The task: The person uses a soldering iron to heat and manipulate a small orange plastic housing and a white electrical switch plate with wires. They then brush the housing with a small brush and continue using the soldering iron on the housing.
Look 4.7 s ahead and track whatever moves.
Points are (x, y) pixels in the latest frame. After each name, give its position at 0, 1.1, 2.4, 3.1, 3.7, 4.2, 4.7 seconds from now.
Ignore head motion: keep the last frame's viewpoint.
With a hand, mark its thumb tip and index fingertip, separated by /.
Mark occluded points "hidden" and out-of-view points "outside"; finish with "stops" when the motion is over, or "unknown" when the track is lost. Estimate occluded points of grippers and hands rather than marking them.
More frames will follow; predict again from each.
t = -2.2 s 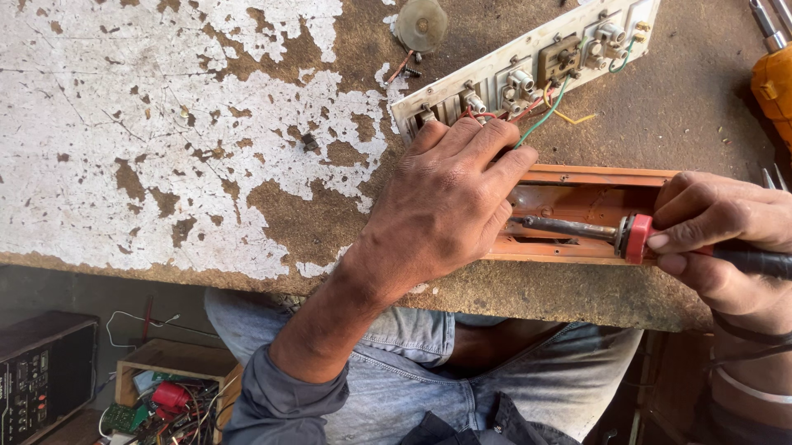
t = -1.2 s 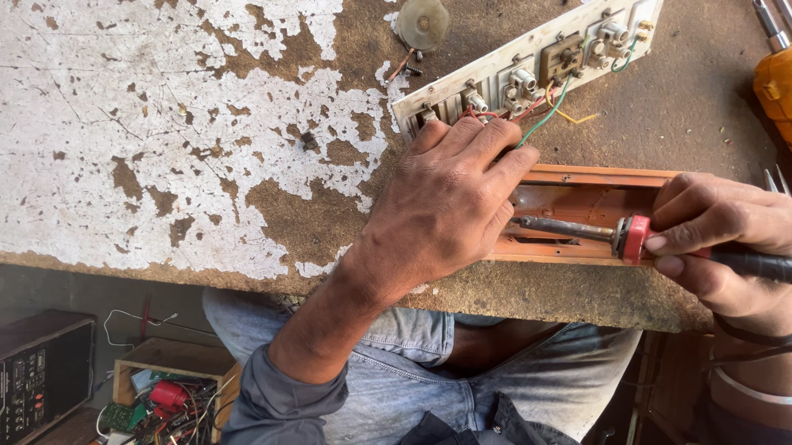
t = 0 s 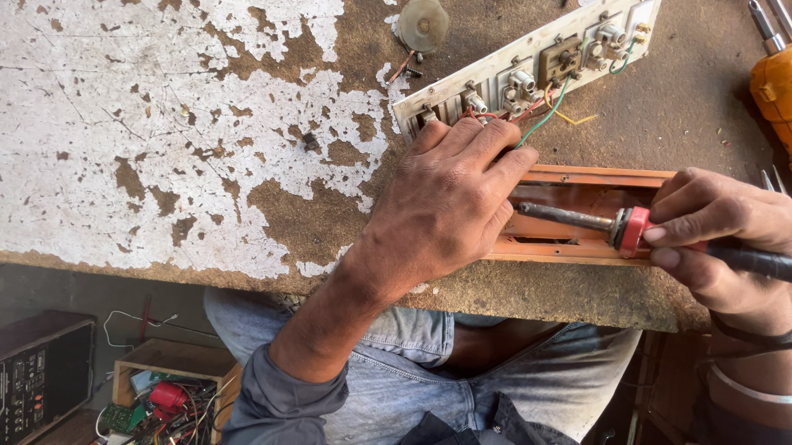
red and black soldering iron: (636, 231) (631, 229) (620, 226) (627, 237) (625, 242) stops
right hand: (649, 252)/(659, 238) (647, 249)/(657, 236) (634, 245)/(642, 230) (645, 250)/(653, 240) (639, 263)/(649, 250) (642, 266)/(652, 254) (654, 272)/(665, 262)

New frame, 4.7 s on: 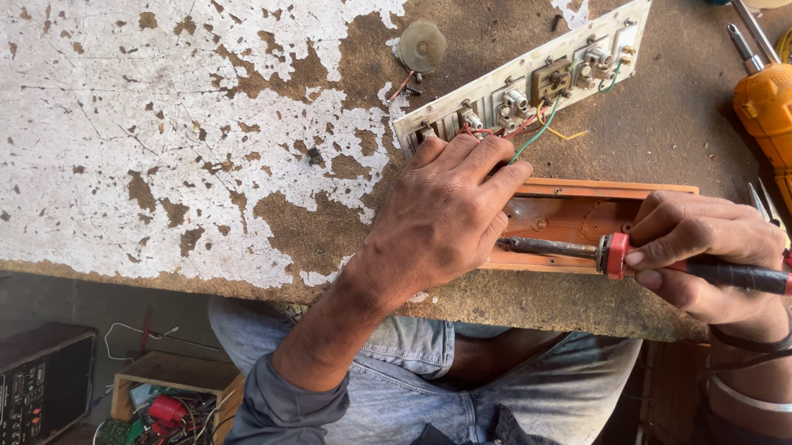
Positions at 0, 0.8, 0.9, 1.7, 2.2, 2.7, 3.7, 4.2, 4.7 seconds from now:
red and black soldering iron: (618, 255) hidden hidden outside hidden hidden hidden hidden hidden
orange plastic housing: (557, 224) (596, 232) (604, 230) (606, 251) (588, 233) (557, 229) (562, 226) stops
left hand: (505, 207)/(519, 164) (526, 203)/(546, 165) (528, 198)/(550, 162) (541, 211)/(561, 186) (518, 200)/(535, 172) (517, 288)/(530, 184) (506, 270)/(482, 179) (509, 254)/(483, 189) (516, 267)/(481, 188)
right hand: (647, 278)/(658, 269) outside outside outside (739, 351)/outside (569, 289)/(601, 181) (558, 289)/(562, 206) (557, 289)/(566, 208) (561, 288)/(536, 234)

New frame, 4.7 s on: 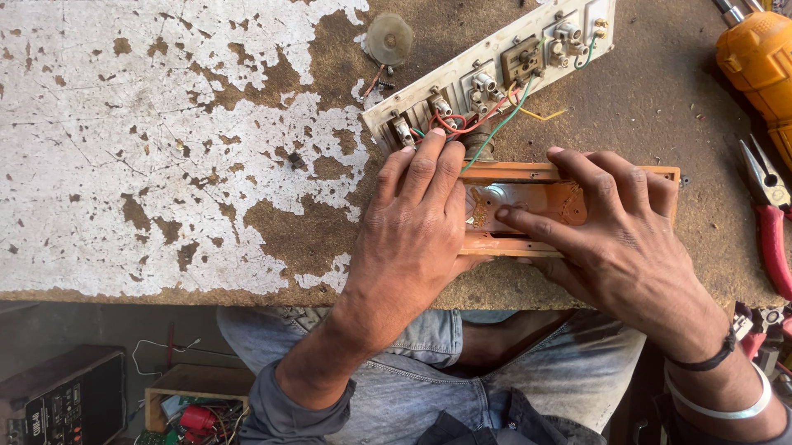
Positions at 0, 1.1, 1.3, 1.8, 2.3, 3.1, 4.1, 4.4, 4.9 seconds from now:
orange plastic housing: (535, 208) (536, 210) (536, 201) (555, 189) (579, 180) (602, 105) (580, 130) stops
white switch plate with wires: (496, 77) (496, 77) (496, 77) (496, 77) (498, 68) (512, 154) (510, 200) stops
left hand: (490, 251)/(448, 176) (491, 258)/(452, 179) (504, 259)/(450, 181) (511, 247)/(455, 173) (511, 235)/(461, 185) (494, 185)/(453, 117) (527, 235)/(523, 158) (528, 238)/(514, 164) (526, 227)/(492, 156)
right hand: (538, 268)/(506, 217) (546, 273)/(555, 186) (589, 270)/(643, 136) (740, 165)/(737, 114) (711, 264)/(759, 138) (741, 181)/(711, 166) (732, 179)/(683, 143) (733, 174)/(685, 139) (737, 178)/(689, 135)

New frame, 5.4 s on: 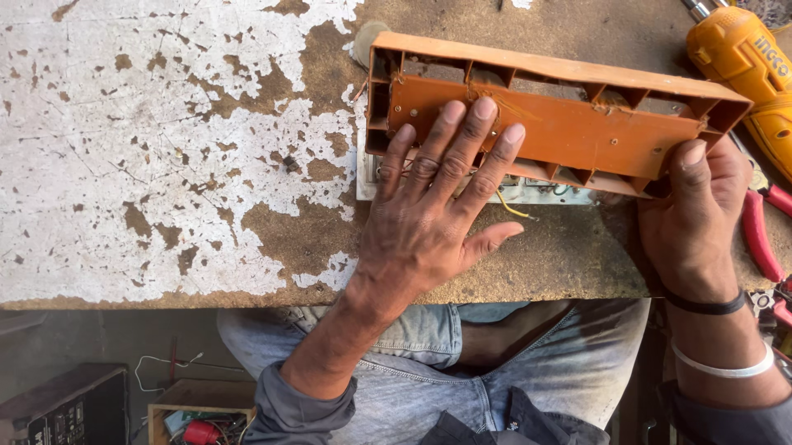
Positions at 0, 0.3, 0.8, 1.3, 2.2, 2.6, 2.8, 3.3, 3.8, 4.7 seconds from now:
orange plastic housing: (547, 121) (550, 123) (552, 119) (549, 128) (542, 137) (539, 143) (540, 136) (531, 137) (537, 135) (544, 141)
left hand: (524, 229)/(506, 140) (524, 240)/(531, 161) (515, 213)/(499, 139) (497, 231)/(486, 128) (492, 226)/(468, 129) (470, 194)/(381, 101) (471, 193)/(409, 106) (490, 211)/(469, 126) (502, 212)/(476, 130) (501, 216)/(453, 117)
right hand: (700, 145)/(654, 121) (706, 134)/(657, 120) (708, 153)/(673, 134) (690, 167)/(692, 109) (668, 181)/(682, 116) (665, 186)/(679, 119) (664, 180)/(677, 116) (664, 180)/(675, 108) (673, 175)/(688, 103) (679, 182)/(697, 106)

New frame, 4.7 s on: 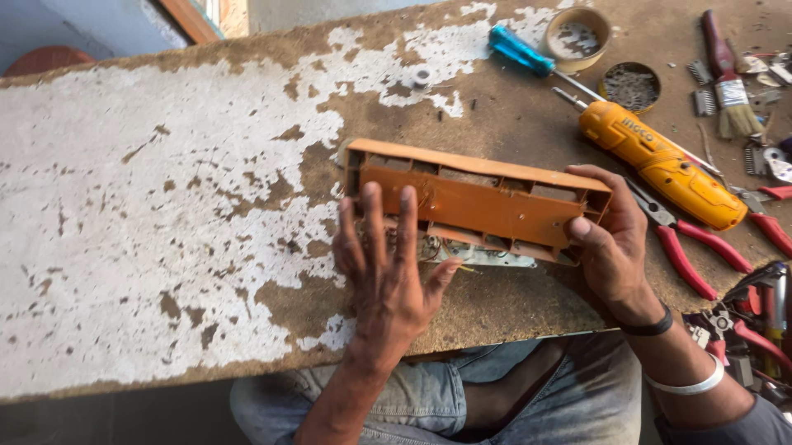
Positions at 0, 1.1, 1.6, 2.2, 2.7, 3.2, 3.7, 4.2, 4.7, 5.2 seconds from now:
left hand: (453, 262)/(403, 196) (464, 261)/(417, 201) (477, 270)/(439, 206) (470, 263)/(399, 199) (488, 294)/(445, 211) (505, 311)/(492, 231) (461, 274)/(400, 205) (487, 292)/(441, 215) (513, 336)/(513, 248) (491, 300)/(463, 221)

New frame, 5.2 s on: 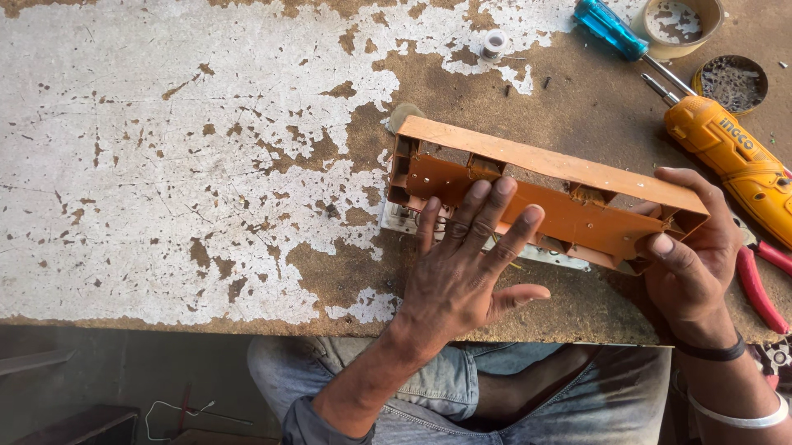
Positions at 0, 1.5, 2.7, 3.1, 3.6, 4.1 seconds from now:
left hand: (543, 303)/(531, 214) (541, 288)/(519, 204) (527, 291)/(452, 186) (539, 307)/(488, 197) (535, 299)/(467, 193) (533, 286)/(472, 190)

